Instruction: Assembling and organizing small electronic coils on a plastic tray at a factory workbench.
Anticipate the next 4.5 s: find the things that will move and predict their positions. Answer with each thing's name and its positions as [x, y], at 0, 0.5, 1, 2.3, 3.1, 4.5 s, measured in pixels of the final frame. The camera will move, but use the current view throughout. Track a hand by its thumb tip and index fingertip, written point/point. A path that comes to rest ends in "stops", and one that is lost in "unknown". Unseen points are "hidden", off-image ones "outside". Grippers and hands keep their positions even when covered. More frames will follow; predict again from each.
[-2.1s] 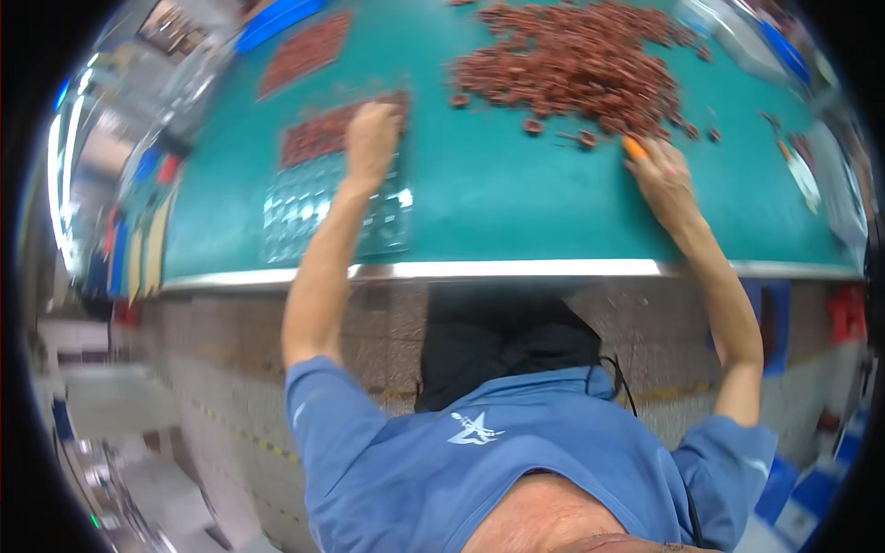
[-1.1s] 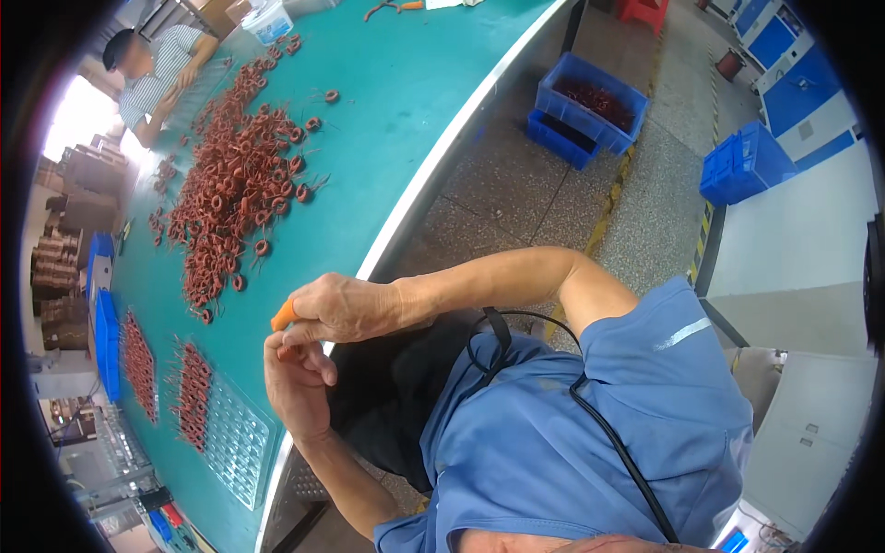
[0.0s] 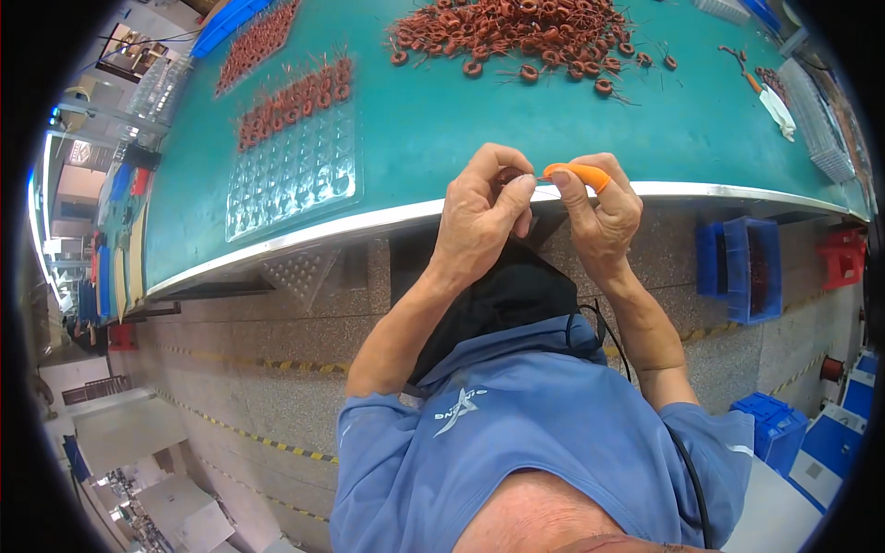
copper-wound ring coil: [509, 177] [517, 177] [508, 212] [521, 190] [512, 202] [462, 204]
left hand: [531, 180]/[530, 173] [530, 189]/[530, 164] [505, 200]/[512, 207] [537, 202]/[533, 179] [520, 210]/[530, 192] [474, 196]/[485, 185]
right hand: [553, 177]/[558, 169] [544, 189]/[538, 179] [543, 174]/[530, 178] [553, 196]/[543, 193] [543, 201]/[539, 198] [514, 167]/[498, 180]

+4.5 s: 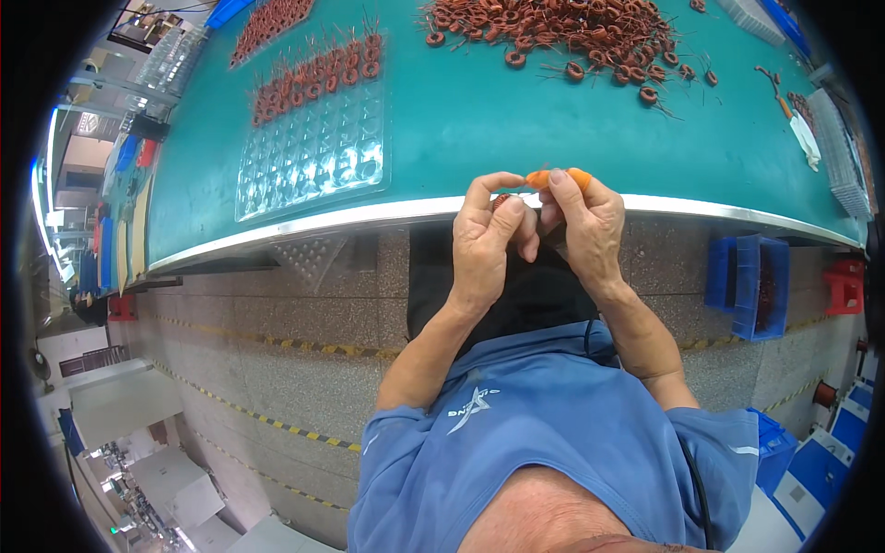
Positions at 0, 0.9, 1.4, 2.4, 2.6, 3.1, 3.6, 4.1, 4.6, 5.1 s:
copper-wound ring coil: [502, 203] [379, 88] stops
copper-wound ring coil: hidden [651, 94] [616, 90] [562, 134] [544, 148] [555, 168] [535, 185] [552, 189] [565, 190] [570, 225]
left hand: [516, 197]/[526, 185] [375, 78]/[373, 76] [535, 92]/[544, 95] [567, 142]/[582, 148] [552, 135]/[562, 137] [572, 177]/[573, 151] [524, 182]/[538, 183] [534, 182]/[540, 179] [558, 189]/[558, 173] [550, 235]/[556, 206]
right hand: [559, 170]/[539, 181] [655, 107]/[661, 90] [630, 112]/[638, 71] [595, 165]/[605, 155] [589, 151]/[593, 121] [584, 172]/[579, 159] [583, 183]/[571, 164] [569, 195]/[565, 177] [582, 190]/[561, 199] [593, 207]/[568, 222]

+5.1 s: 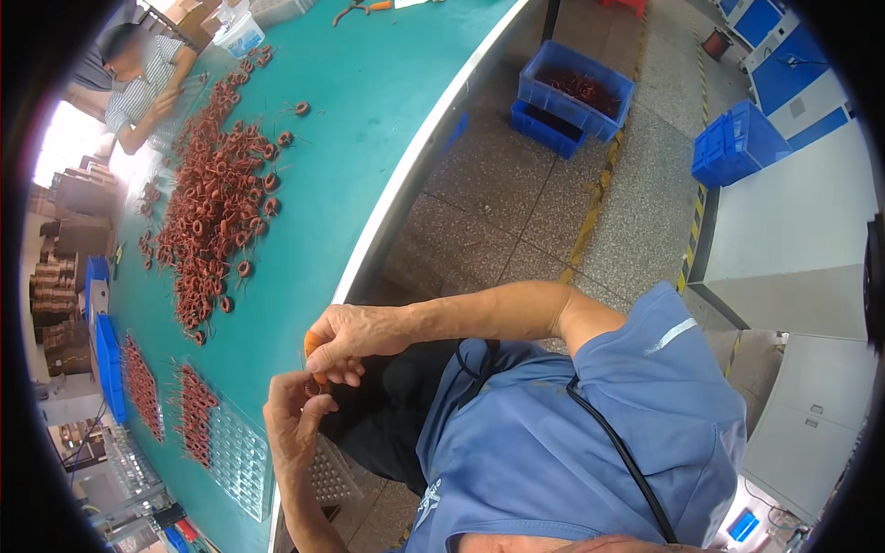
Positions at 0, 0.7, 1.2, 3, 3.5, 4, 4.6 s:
copper-wound ring coil: [312, 387] [300, 383] [285, 417] [211, 421] stops
copper-wound ring coil: hidden hidden hidden [254, 311] [251, 329] [248, 349] [260, 373]
left hand: [325, 391]/[309, 374] [311, 386]/[299, 376] [277, 416]/[278, 408] [239, 321]/[254, 308] [248, 326]/[259, 321] [252, 351]/[243, 336] [258, 369]/[261, 351]
right hand: [306, 364]/[320, 375] [303, 362]/[311, 361] [287, 360]/[280, 346] [230, 298]/[234, 290] [241, 303]/[239, 291] [244, 319]/[255, 328] [243, 353]/[230, 327]

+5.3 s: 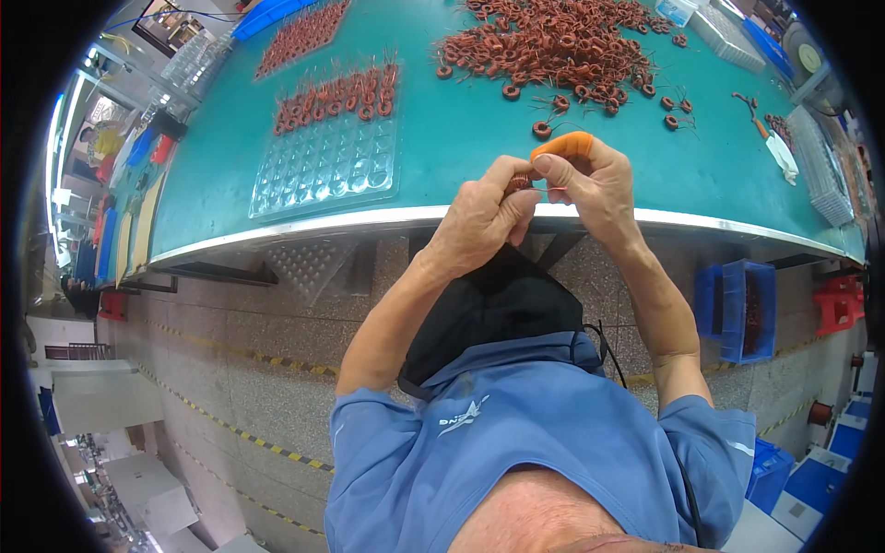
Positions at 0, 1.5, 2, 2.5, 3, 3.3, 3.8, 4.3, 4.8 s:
copper-wound ring coil: [519, 184] hidden [527, 176] [531, 170] [536, 164] [513, 178] [503, 197] [398, 135] [347, 111]
left hand: [535, 187]/[537, 178] [524, 173]/[531, 173] [517, 191]/[517, 176] [508, 202]/[512, 182] [538, 180]/[532, 160] [516, 181]/[517, 171] [506, 198]/[509, 195] [370, 139]/[370, 138] [350, 110]/[348, 107]
right hand: [540, 156]/[535, 149] [562, 153]/[549, 151] [537, 171]/[527, 185] [541, 164]/[531, 186] [558, 148]/[547, 166] [540, 160]/[517, 146] [525, 171]/[511, 176] [559, 119]/[569, 95] [567, 129]/[563, 110]

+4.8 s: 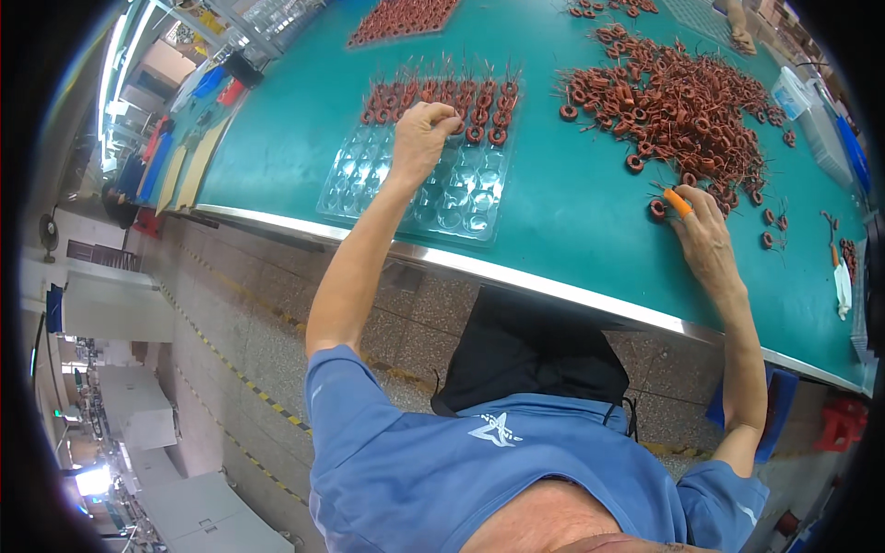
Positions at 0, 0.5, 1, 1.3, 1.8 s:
copper-wound ring coil: [455, 126] [471, 139] stops
copper-wound ring coil: [658, 209] [663, 194] [648, 256] [633, 283] [633, 264]
left hand: [456, 121]/[453, 116] [572, 175]/[565, 150] [656, 274]/[652, 250] [645, 277]/[658, 265] [637, 247]/[647, 254]
right hand: [674, 220]/[677, 200] [678, 204]/[678, 192] [671, 267]/[655, 260] [659, 269]/[657, 258] [669, 262]/[664, 253]

